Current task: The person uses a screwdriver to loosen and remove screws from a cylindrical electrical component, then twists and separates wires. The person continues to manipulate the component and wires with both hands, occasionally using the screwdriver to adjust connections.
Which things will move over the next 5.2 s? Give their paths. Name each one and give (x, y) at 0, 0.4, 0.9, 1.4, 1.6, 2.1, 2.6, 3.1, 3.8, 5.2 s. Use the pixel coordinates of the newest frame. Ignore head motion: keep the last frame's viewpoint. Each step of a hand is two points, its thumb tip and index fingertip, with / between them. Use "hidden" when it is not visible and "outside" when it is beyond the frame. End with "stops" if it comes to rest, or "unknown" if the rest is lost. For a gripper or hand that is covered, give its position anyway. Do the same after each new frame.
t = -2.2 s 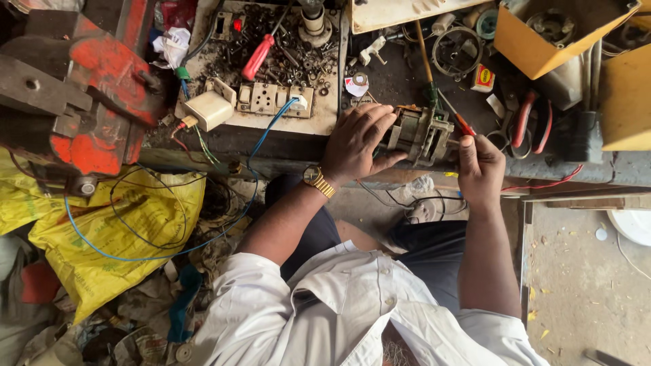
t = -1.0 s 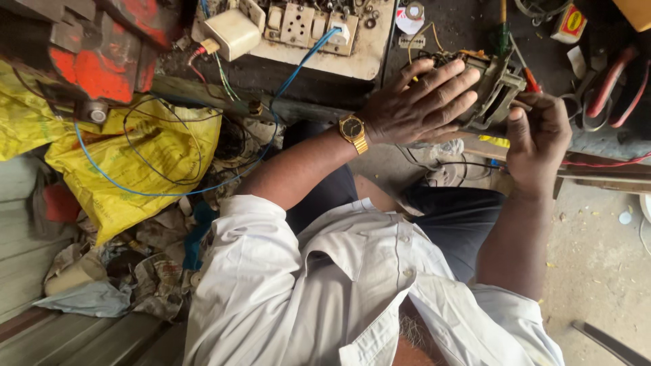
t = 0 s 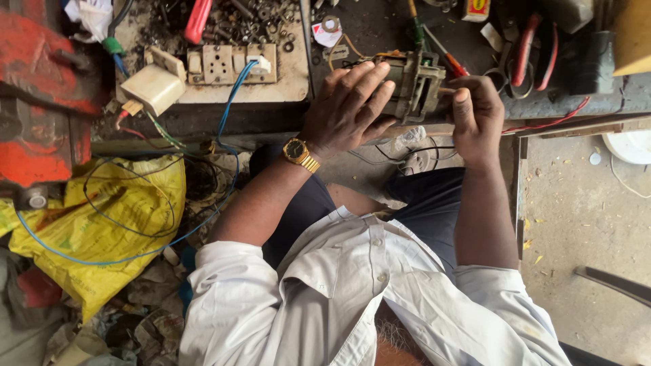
electric motor with loose wires: (407, 87) (400, 88) (397, 88) (398, 89) (397, 90) (397, 89) (399, 88) (396, 86) (393, 86) (403, 79)
left hand: (394, 121)/(390, 83) (391, 121)/(383, 76) (393, 119)/(381, 68) (389, 121)/(379, 69) (389, 120)/(378, 69) (388, 120)/(375, 67) (387, 122)/(372, 63) (380, 115)/(346, 47) (356, 110)/(362, 56) unknown
right hand: (458, 89)/(453, 86) (440, 96)/(443, 93) (446, 90)/(446, 96) (442, 98)/(442, 93) (440, 102)/(442, 90) (438, 95)/(439, 91) (447, 89)/(442, 93) (441, 90)/(440, 94) (438, 88)/(437, 91) (447, 80)/(443, 84)

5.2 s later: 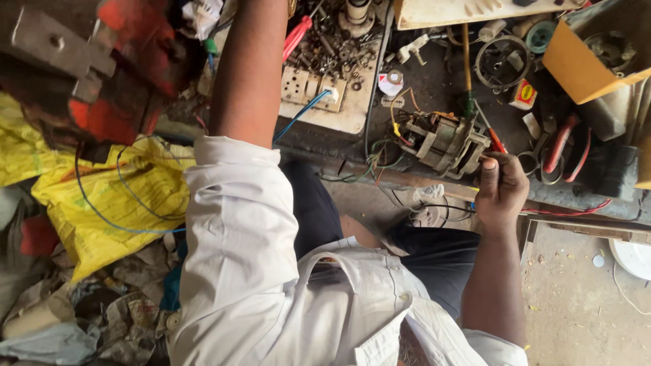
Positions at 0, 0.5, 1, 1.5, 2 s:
electric motor with loose wires: (448, 145) (443, 148) (443, 153) (436, 147) (510, 199)
round finned metal stand: hidden hidden hidden (333, 102) (369, 133)
oil bottle with red nozzle: hidden hidden hidden (343, 86) (379, 123)
right hand: (488, 158)/(483, 160) (483, 160)/(480, 160) (494, 168)/(512, 153) (423, 142)/(427, 107) (474, 214)/(518, 195)

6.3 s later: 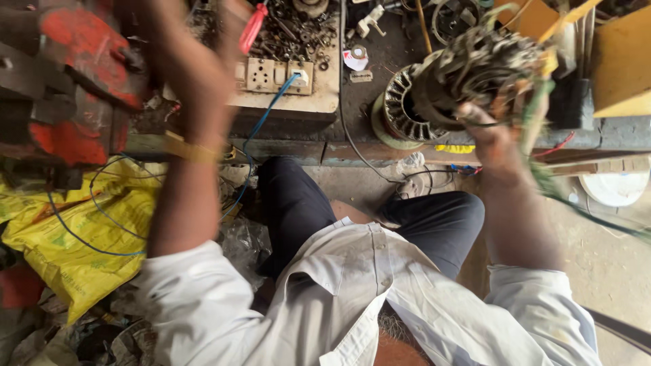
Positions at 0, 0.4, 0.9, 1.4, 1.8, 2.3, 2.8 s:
electric motor with loose wires: (476, 76) (445, 85) (452, 84) (437, 90) (416, 83) (418, 85) (417, 96)
round finned metal stand: (407, 107) (403, 116) (409, 110) (418, 114) stops
right hand: (477, 98)/(526, 60) (442, 111)/(480, 55) (439, 107)/(486, 54) (420, 125)/(484, 62) (461, 140)/(500, 97) (435, 148)/(455, 122) (415, 185)/(436, 158)

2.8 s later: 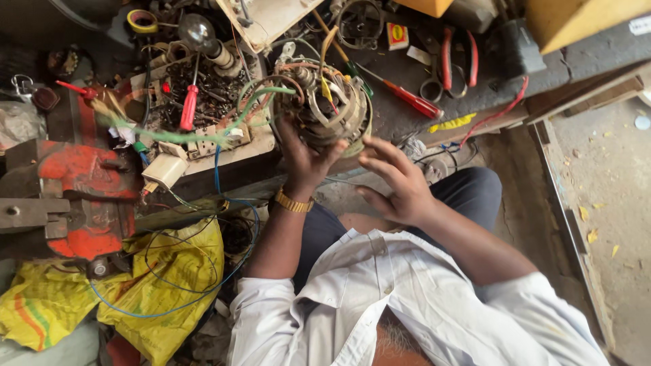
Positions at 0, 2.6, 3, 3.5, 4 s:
electric motor with loose wires: (325, 110) (344, 92) (350, 78) (343, 90) (326, 121)
left hand: (343, 144)/(293, 98) (349, 138)/(319, 98) (362, 133)/(307, 90) (352, 141)/(304, 97) (335, 151)/(291, 104)
right hand: (360, 190)/(363, 161) (409, 4)/outside (436, 164)/(434, 148) (414, 231)/(420, 214) (435, 241)/(441, 226)

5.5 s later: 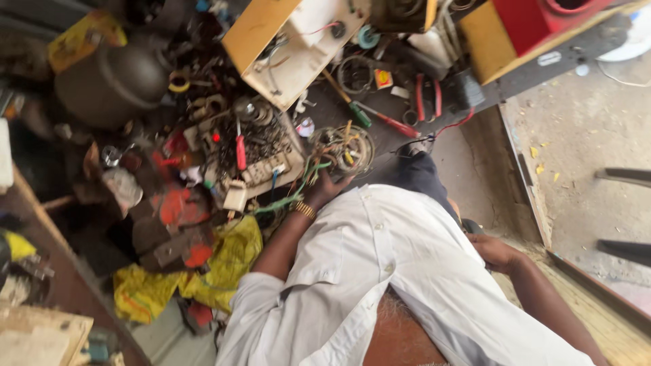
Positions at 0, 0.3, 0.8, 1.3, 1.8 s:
right hand: (453, 238)/(442, 238) (441, 206)/(442, 197) (433, 199)/(438, 194) (430, 190)/(435, 185) (426, 188)/(429, 182)

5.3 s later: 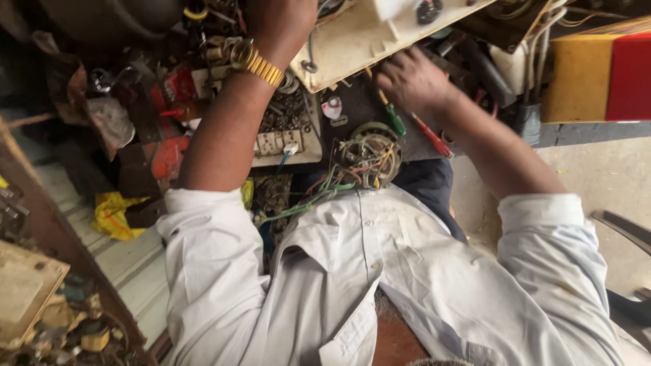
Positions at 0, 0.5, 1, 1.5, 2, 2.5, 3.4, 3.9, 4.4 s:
electric motor with loose wires: (368, 161) (368, 161) (368, 161) (368, 161) (369, 156) (372, 142) (373, 148) (372, 147) (372, 156)
short green-handled screwdriver: hidden (468, 103) (429, 149) (429, 183) (419, 188) (401, 178) (393, 186) (396, 181) (396, 180)
right hand: (384, 88)/(379, 75) (475, 112)/(488, 108) (427, 157)/(433, 141) (425, 184)/(432, 180) (418, 192)/(422, 184) (397, 182)/(402, 171) (386, 184)/(391, 181) (389, 177)/(397, 171) (390, 178)/(398, 171)

